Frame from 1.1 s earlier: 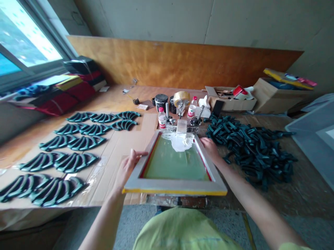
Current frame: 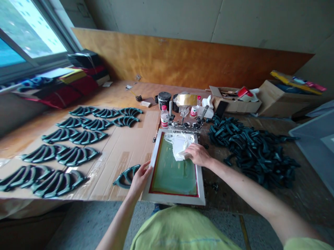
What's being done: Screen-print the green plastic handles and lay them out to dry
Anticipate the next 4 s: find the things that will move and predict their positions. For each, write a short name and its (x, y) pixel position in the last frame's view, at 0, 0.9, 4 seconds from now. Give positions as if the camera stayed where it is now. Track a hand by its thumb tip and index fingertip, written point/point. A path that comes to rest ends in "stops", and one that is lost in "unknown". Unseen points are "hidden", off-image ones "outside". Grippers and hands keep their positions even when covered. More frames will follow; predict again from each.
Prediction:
yellow-edged screen-printing frame: (176, 167) (186, 116) (186, 116)
green plastic handle: hidden (175, 152) (167, 172)
left hand: (152, 167)/(152, 162) (168, 155)/(172, 158) unknown
right hand: (187, 154)/(184, 154) (182, 159)/(181, 157) (206, 155)/(203, 156)

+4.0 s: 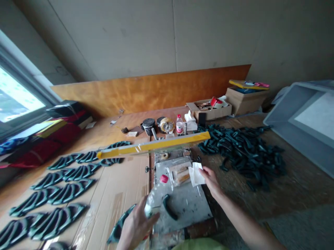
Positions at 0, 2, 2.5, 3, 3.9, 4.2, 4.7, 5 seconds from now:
clear bottle with red cap and label: hidden (131, 178) (144, 153) (152, 137) stops
white tissue: (196, 174) (202, 184) (204, 185) (207, 186) (187, 185) (180, 191) (173, 191) (177, 188)
green plastic handle: (168, 206) (168, 206) (168, 206) (168, 206) (170, 203) (177, 200) stops
right hand: (198, 169)/(198, 170) (206, 174)/(203, 174) (198, 150)/(209, 138) (211, 182)/(211, 176) (188, 181)/(190, 183) (182, 187)/(181, 188) (175, 193)/(177, 197) (177, 190)/(180, 195)

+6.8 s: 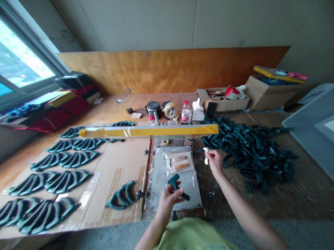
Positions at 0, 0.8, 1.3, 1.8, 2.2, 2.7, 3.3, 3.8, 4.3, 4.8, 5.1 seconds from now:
yellow-edged screen-printing frame: (151, 131) (151, 131) (151, 131) (151, 131) (151, 131) (151, 131) (151, 131) (151, 131) (157, 183) (159, 182) (161, 180)
small ink squeegee: (172, 123) (172, 123) (172, 123) (172, 123) (172, 123) (172, 123) (172, 123) (172, 123) (172, 123) (176, 149) (172, 155)
green plastic handle: (177, 187) (175, 186) (207, 164) stops
green plastic handle: hidden hidden hidden hidden (243, 174) (241, 182) (177, 161) (172, 165) hidden hidden hidden
left hand: (183, 188)/(180, 184) (181, 185)/(176, 183) (195, 187)/(191, 182) (181, 188)/(177, 184) (185, 188)/(180, 184) (175, 191)/(171, 187) (139, 196)/(139, 192) (121, 153)/(128, 149) (131, 170)/(139, 168) (144, 180)/(146, 174) (145, 181)/(146, 174)
right hand: (206, 152)/(208, 155) (190, 165)/(188, 159) (209, 171)/(206, 162) (278, 177)/(276, 177) (241, 169)/(247, 170) (243, 177)/(242, 171) (186, 162)/(179, 162) (171, 170)/(167, 160) (188, 139)/(187, 133) (179, 148)/(179, 145) (179, 156)/(176, 157)

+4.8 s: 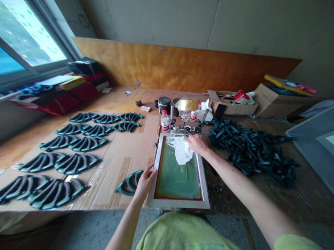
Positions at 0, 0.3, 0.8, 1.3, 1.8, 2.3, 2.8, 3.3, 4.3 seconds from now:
yellow-edged screen-printing frame: (179, 170) (179, 170) (179, 171) (181, 171) (189, 122) (202, 121) (202, 121) (202, 121) (186, 148)
small ink squeegee: (188, 144) (184, 150) (185, 152) (184, 137) hidden hidden hidden hidden (185, 127)
green plastic handle: hidden hidden hidden hidden (187, 156) (149, 186) (118, 201) (116, 190) (118, 189)
green plastic handle: hidden hidden hidden hidden hidden hidden (227, 163) (207, 151) hidden
left hand: (157, 170)/(156, 165) (157, 170)/(156, 165) (157, 170)/(156, 165) (154, 167)/(154, 162) (142, 123)/(153, 126) (146, 184)/(151, 187) (121, 195)/(130, 203) (124, 191)/(125, 199) (139, 140)/(152, 142)
right hand: (190, 143)/(189, 141) (189, 151)/(186, 152) (191, 154)/(186, 156) (186, 139)/(183, 130) (192, 158)/(191, 153) (197, 168)/(192, 165) (229, 165)/(226, 162) (206, 152)/(203, 151) (206, 141)/(203, 140)

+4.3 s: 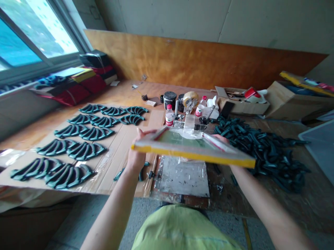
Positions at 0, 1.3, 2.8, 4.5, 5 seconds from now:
yellow-edged screen-printing frame: (189, 144) (180, 165) (187, 120) stops
small ink squeegee: (189, 123) (190, 140) hidden (190, 121) (190, 121)
green plastic handle: hidden hidden (235, 180) (195, 156) (187, 154)
bunch of nested green handles: (140, 172) (140, 172) (140, 172) (126, 129) (125, 130)
left hand: (142, 131)/(155, 134) (157, 164)/(155, 159) unknown
right hand: (210, 138)/(207, 137) (188, 144)/(185, 139) (239, 179)/(233, 177) unknown

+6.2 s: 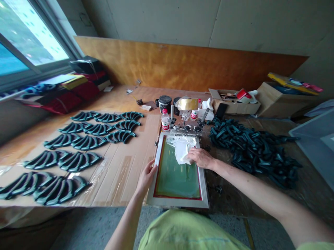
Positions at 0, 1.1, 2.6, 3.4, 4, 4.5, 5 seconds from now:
yellow-edged screen-printing frame: (178, 170) (185, 122) (174, 120) (180, 159) (178, 169) (178, 169) (186, 139)
small ink squeegee: (187, 157) hidden hidden (187, 129) (187, 157) (186, 156) (185, 125)
green plastic handle: hidden hidden (225, 156) hidden hidden hidden (187, 156)
left hand: (157, 165)/(156, 161) (143, 124)/(152, 127) (138, 161)/(138, 167) (144, 148)/(150, 151) (156, 171)/(154, 166) (156, 170)/(154, 165) (139, 130)/(151, 132)
right hand: (193, 155)/(188, 158) (197, 150)/(198, 145) (223, 159)/(222, 155) unknown

